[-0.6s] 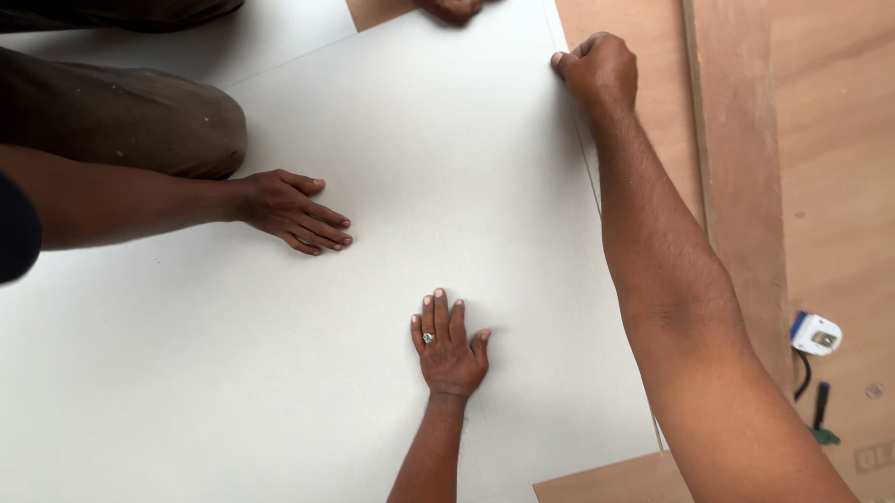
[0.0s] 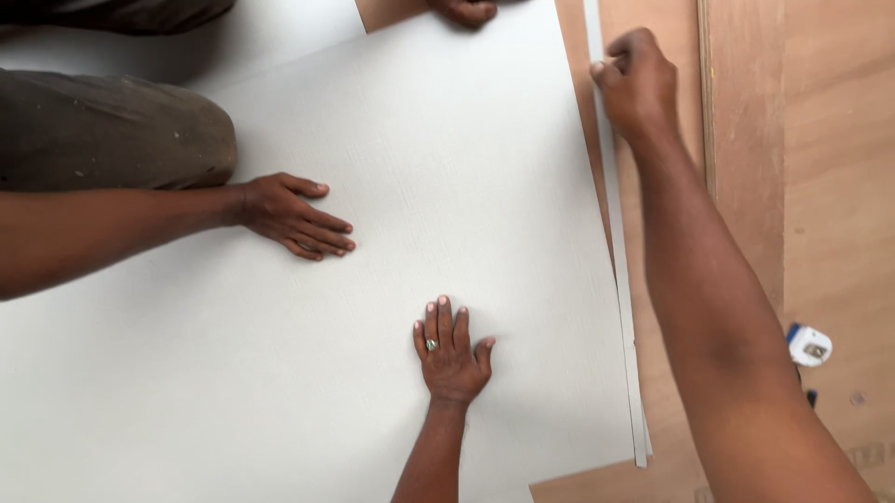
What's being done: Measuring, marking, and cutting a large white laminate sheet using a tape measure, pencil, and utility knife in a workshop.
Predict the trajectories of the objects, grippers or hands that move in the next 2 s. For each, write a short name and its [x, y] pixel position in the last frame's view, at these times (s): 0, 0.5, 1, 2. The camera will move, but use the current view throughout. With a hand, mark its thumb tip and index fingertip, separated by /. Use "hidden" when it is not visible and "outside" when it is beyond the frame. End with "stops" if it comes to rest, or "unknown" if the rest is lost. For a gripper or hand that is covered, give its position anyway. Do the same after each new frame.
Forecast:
thin white laminate strip: [615, 231] [631, 288] [769, 327] hidden
large white laminate sheet: [336, 279] [336, 279] [336, 279] [197, 407]
left hand: [487, 334]/[460, 308] [495, 347]/[469, 317] outside outside
right hand: [594, 74]/[613, 63] [653, 484]/[672, 484] outside [617, 479]/[661, 452]

